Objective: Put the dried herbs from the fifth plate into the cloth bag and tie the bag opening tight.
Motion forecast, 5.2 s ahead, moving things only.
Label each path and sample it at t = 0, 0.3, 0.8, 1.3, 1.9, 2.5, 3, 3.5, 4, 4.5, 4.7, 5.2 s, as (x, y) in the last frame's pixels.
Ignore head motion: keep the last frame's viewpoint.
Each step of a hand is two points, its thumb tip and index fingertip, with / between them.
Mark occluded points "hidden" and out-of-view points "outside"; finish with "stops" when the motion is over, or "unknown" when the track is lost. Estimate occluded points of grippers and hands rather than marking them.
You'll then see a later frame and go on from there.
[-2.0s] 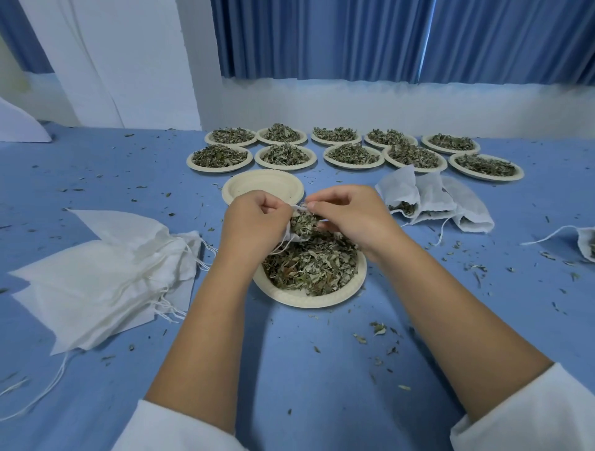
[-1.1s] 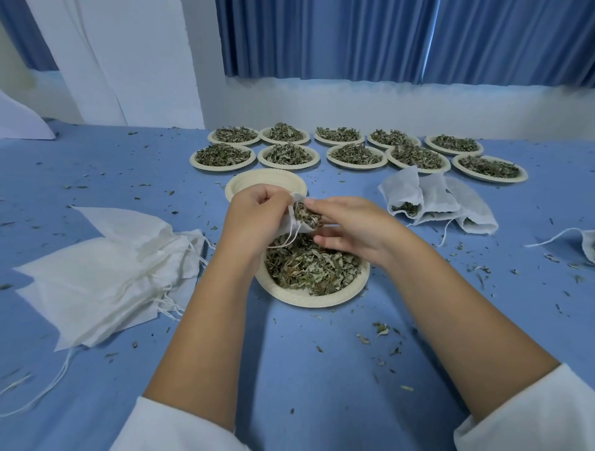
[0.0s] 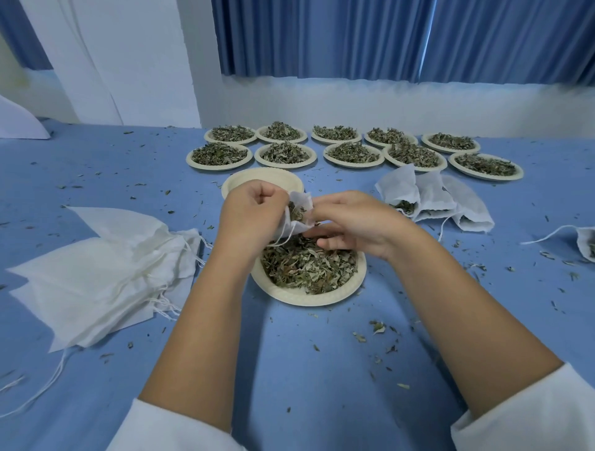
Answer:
white drawstring cloth bag: (294, 218) (294, 220) (291, 217) (283, 212) (274, 208) (295, 227) (291, 232) (290, 231) (289, 225) (307, 236) (295, 226) (292, 226)
dried herbs: (297, 213) (310, 264) (310, 264) (295, 258) (297, 234) (312, 196) (311, 217) (305, 217) (306, 225) (314, 268) stops
left hand: (280, 196)/(289, 199) (284, 196)/(292, 200) (272, 195)/(281, 197) (260, 190)/(268, 192) (251, 189)/(260, 191) (284, 199)/(291, 201) (291, 201)/(298, 202) (286, 203)/(296, 207) (288, 193)/(296, 197) (301, 204)/(309, 207) (279, 193)/(288, 196) (276, 197)/(286, 198)
right hand: (301, 215)/(299, 215) (293, 216)/(293, 209) (305, 203)/(304, 219) (281, 273)/(271, 242) (295, 232)/(295, 223) (307, 194)/(308, 186) (306, 222)/(301, 212) (307, 213)/(293, 205) (293, 203)/(292, 209) (303, 219)/(302, 223) (297, 209)/(297, 216) (301, 218)/(300, 228)

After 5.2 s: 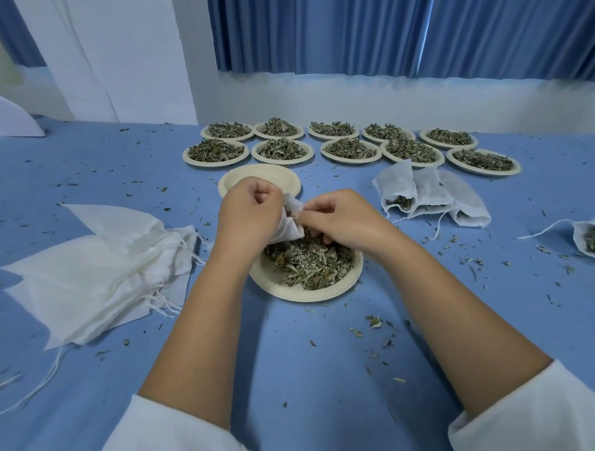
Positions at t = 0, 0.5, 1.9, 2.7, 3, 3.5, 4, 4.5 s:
white drawstring cloth bag: (288, 221) (277, 213) (288, 229) (291, 222) (303, 227) (280, 213) (278, 212) (288, 226)
dried herbs: (311, 262) (294, 248) (308, 216) (306, 265) (306, 265) (301, 252) (304, 236) (309, 206)
left hand: (272, 193)/(283, 193) (253, 188)/(263, 189) (287, 205)/(295, 211) (290, 196)/(305, 204) (301, 202)/(309, 206) (259, 192)/(267, 194) (254, 187)/(265, 190) (272, 195)/(283, 200)
right hand: (297, 214)/(296, 224) (284, 263)/(285, 235) (298, 223)/(305, 213) (291, 218)/(290, 222) (302, 227)/(304, 235) (297, 264)/(296, 236) (297, 228)/(296, 222) (303, 189)/(304, 182)

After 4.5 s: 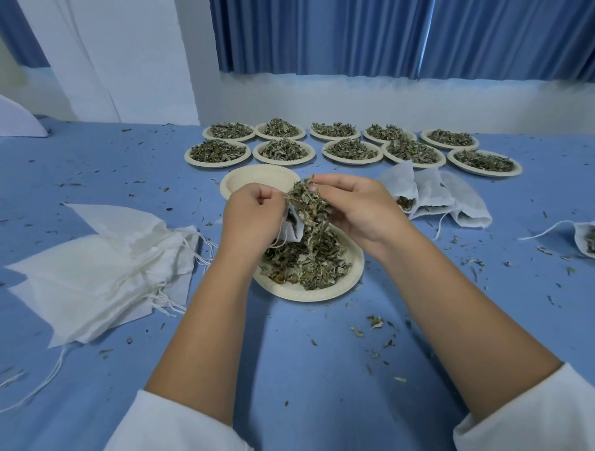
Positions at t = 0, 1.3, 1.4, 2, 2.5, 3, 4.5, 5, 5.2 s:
white drawstring cloth bag: (289, 226) (288, 230) (289, 228) (304, 234) (285, 216) (290, 227) (300, 224) (302, 223) (288, 212)
dried herbs: (311, 206) (307, 230) (307, 230) (317, 235) (294, 215) (298, 218) (306, 265) stops
left hand: (274, 196)/(284, 201) (287, 202)/(298, 206) (287, 200)/(300, 204) (307, 207)/(312, 212) (268, 192)/(279, 194) (285, 196)/(294, 200) (293, 196)/(303, 199) (293, 199)/(304, 201) (271, 188)/(282, 194)
right hand: (305, 190)/(305, 183) (297, 216)/(304, 202) (297, 215)/(296, 203) (306, 217)/(307, 213) (292, 233)/(304, 223) (296, 218)/(297, 211) (296, 218)/(287, 218) (298, 211)/(294, 225) (303, 232)/(302, 231)

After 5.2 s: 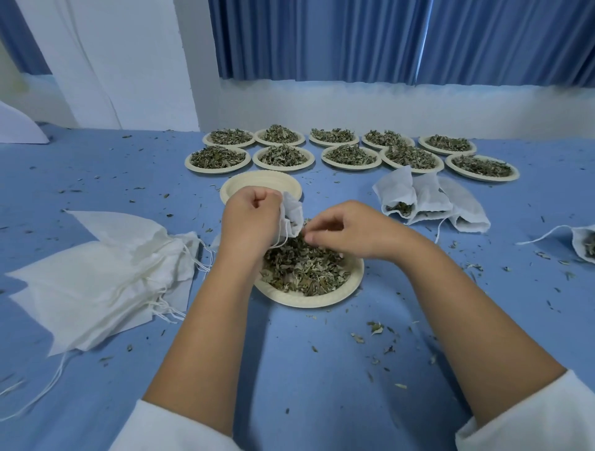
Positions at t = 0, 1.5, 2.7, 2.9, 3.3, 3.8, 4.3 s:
white drawstring cloth bag: (288, 219) (290, 234) (292, 235) (295, 237) (286, 229) (290, 235) (301, 237)
dried herbs: (305, 267) (307, 203) (306, 221) (310, 224) (300, 227) (300, 231) (312, 228)
left hand: (271, 195)/(282, 200) (280, 204)/(289, 214) (290, 209)/(300, 217) (298, 212)/(306, 217) (279, 203)/(287, 206) (289, 206)/(298, 211) (301, 209)/(311, 214)
right hand: (303, 238)/(302, 237) (310, 199)/(308, 196) (296, 223)/(302, 226) (299, 224)/(312, 219) (300, 211)/(304, 217) (298, 230)/(297, 219) (292, 231)/(296, 228)

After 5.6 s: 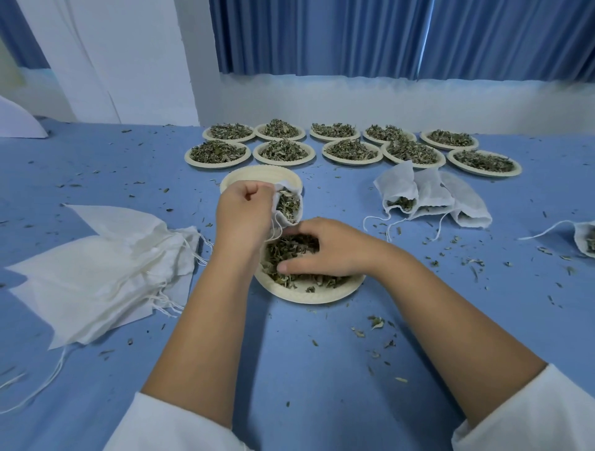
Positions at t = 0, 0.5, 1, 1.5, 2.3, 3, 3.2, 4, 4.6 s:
white drawstring cloth bag: (285, 209) (286, 210) (279, 202) (282, 213) (283, 234) (281, 235) (284, 233) (300, 231) (295, 226)
dried herbs: (297, 254) (297, 251) (308, 234) (310, 195) (313, 213) (307, 224) (299, 220) (322, 268) (322, 268)
left hand: (264, 189)/(277, 191) (266, 190)/(279, 191) (255, 182)/(264, 182) (268, 184)/(275, 187) (283, 201)/(291, 205) (287, 203)/(296, 205) (283, 199)/(291, 204) (305, 210)/(317, 212) (294, 203)/(305, 208)
right hand: (277, 267)/(277, 236) (280, 265)/(270, 244) (299, 240)/(289, 231) (313, 188)/(312, 172) (304, 220)/(291, 207) (293, 222)/(295, 215) (299, 219)/(291, 209) (296, 223)/(296, 224) (292, 215)/(294, 215)

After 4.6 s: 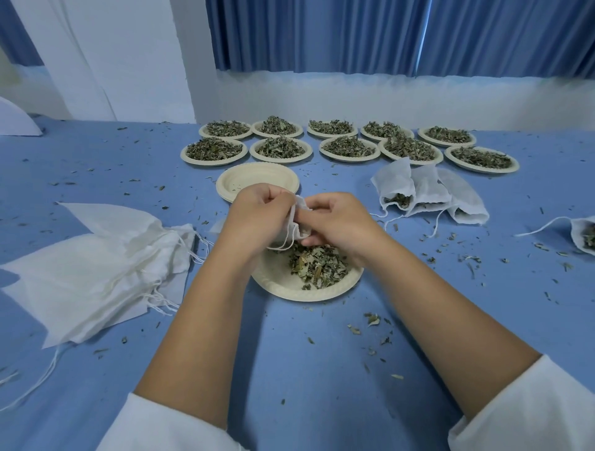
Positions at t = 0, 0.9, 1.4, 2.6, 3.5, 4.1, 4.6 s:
white drawstring cloth bag: (291, 223) (286, 221) (279, 216) (290, 235) (287, 227) (289, 224) (284, 223)
dried herbs: (318, 265) (315, 259) (310, 244) (318, 231) (305, 234) (308, 219) (296, 210)
left hand: (289, 200)/(300, 205) (272, 200)/(281, 206) (266, 196)/(273, 201) (303, 205)/(308, 214) (293, 198)/(302, 202) (287, 191)/(295, 196) (281, 193)/(290, 201)
right hand: (288, 212)/(290, 213) (296, 262)/(304, 243) (293, 247)/(291, 235) (303, 220)/(312, 212) (293, 213)/(291, 221) (292, 202)/(308, 212) (300, 212)/(300, 203)

